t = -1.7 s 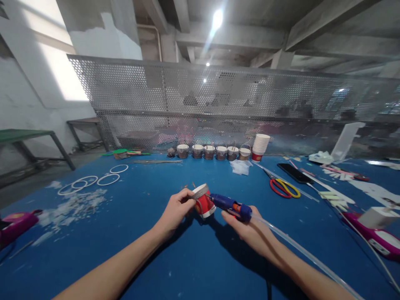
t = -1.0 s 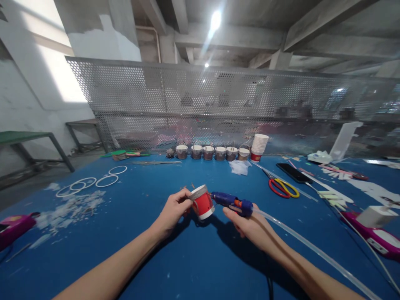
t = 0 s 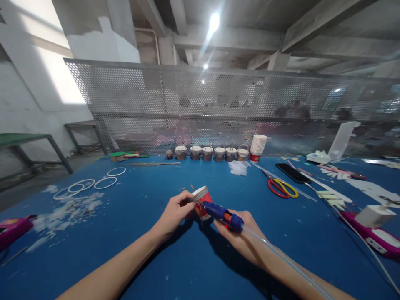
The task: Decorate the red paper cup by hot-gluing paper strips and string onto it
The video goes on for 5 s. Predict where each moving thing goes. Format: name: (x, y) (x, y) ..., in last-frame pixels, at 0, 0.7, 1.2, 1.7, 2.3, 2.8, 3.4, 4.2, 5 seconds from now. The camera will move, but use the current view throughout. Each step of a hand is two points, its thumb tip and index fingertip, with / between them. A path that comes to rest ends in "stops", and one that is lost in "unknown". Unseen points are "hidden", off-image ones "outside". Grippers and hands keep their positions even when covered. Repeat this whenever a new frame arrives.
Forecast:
red paper cup with string-wrapped rim: (202, 203) (200, 201) (200, 202) (201, 207) (204, 211) (202, 214) (205, 216) (202, 209) (200, 201)
blue hot glue gun: (224, 216) (231, 201) (234, 193) stops
left hand: (195, 205)/(195, 207) (193, 201)/(191, 204) (193, 202)/(190, 207) (198, 208)/(196, 216) (199, 210)/(196, 216) (196, 210)/(190, 217) (195, 211)/(198, 214) (197, 209)/(197, 212) (196, 202)/(193, 204)

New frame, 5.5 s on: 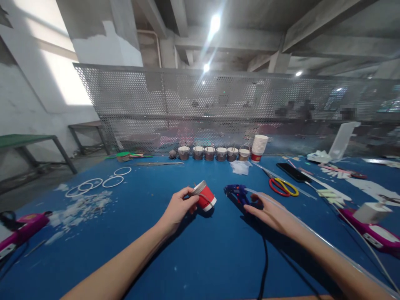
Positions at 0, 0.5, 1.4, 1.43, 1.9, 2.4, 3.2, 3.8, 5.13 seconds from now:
blue hot glue gun: (238, 194) (239, 193) (229, 210) (230, 210) (230, 210) (232, 210) (237, 203) (235, 205) hidden
right hand: (245, 205)/(249, 202) (234, 197)/(233, 205) (226, 215)/(230, 219) (226, 215)/(230, 219) (227, 215)/(231, 220) (229, 212)/(236, 221) (231, 207)/(239, 217) (230, 209)/(237, 219) unknown

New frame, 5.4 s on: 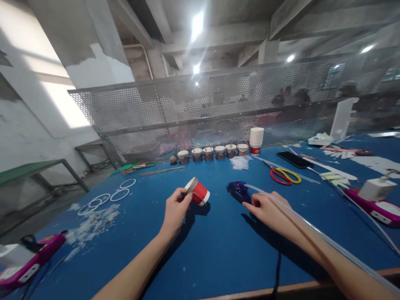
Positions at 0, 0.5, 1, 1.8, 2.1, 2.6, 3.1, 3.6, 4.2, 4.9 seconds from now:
red paper cup with string-wrapped rim: (198, 192) (204, 196) (208, 201) (209, 207) (210, 209) (212, 213) (211, 214) (210, 206) stops
left hand: (192, 194)/(191, 198) (201, 199)/(199, 203) (206, 203)/(204, 208) (204, 204)/(200, 212) (203, 205)/(202, 212) (202, 208)/(203, 211) (205, 208)/(206, 207) (205, 204)/(201, 208) (204, 208)/(199, 214) (204, 204)/(200, 212)
right hand: (244, 201)/(256, 211) (206, 205)/(208, 202) (212, 199)/(214, 205) (214, 199)/(216, 202) (213, 200)/(215, 200) (219, 199)/(210, 198) (219, 202)/(209, 202) (215, 203)/(214, 206) (216, 204)/(219, 210) (216, 197)/(218, 203)

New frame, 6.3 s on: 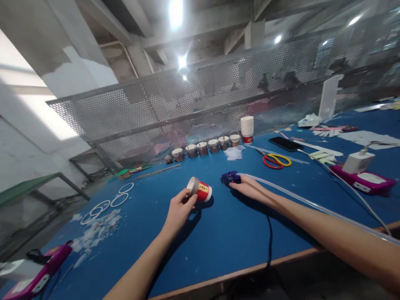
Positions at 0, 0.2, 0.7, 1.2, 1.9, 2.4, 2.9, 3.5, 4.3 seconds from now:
blue hot glue gun: (231, 179) (228, 179) (223, 192) (220, 206) (221, 199) (222, 201) (225, 196) (225, 197) (224, 200)
right hand: (230, 184)/(231, 187) (226, 188)/(226, 191) (220, 199)/(225, 202) (220, 213)/(218, 211) (217, 205)/(221, 208) (218, 206)/(222, 209) (220, 201)/(227, 208) (220, 202)/(229, 209) (219, 205)/(227, 212)

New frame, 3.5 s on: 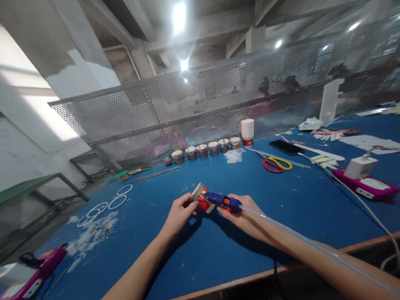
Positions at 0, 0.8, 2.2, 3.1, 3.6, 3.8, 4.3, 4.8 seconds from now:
blue hot glue gun: (224, 202) (223, 204) (229, 196) (230, 195) (230, 194) (230, 194) (230, 184) (221, 203)
left hand: (199, 203)/(200, 207) (200, 203)/(200, 207) (198, 206)/(200, 208) (197, 206)/(198, 209) (197, 206)/(198, 209) (196, 206)/(197, 208) (194, 202)/(193, 208) (193, 200)/(190, 209)
right hand: (219, 206)/(228, 214) (218, 209)/(226, 217) (223, 201)/(221, 208) (223, 201)/(223, 209) (223, 202)/(225, 211) (223, 202)/(227, 213) (226, 186)/(228, 190) (233, 204)/(234, 193)

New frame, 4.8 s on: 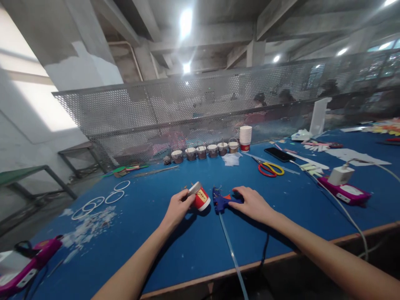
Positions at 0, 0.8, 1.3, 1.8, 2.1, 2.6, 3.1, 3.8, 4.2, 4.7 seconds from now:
blue hot glue gun: (221, 201) (226, 182) stops
left hand: (194, 196)/(191, 204) (192, 194)/(190, 201) (192, 195)/(190, 202) (196, 199)/(191, 208) (197, 201)/(192, 210) (197, 204)/(192, 210) (197, 202)/(192, 210) (197, 197)/(197, 199) stops
right hand: (231, 203)/(231, 193) (230, 185)/(225, 186) (240, 198)/(243, 202) (203, 198)/(203, 201) (204, 198)/(205, 203) (206, 198)/(208, 203) (209, 193)/(210, 195) (204, 207)/(203, 191) stops

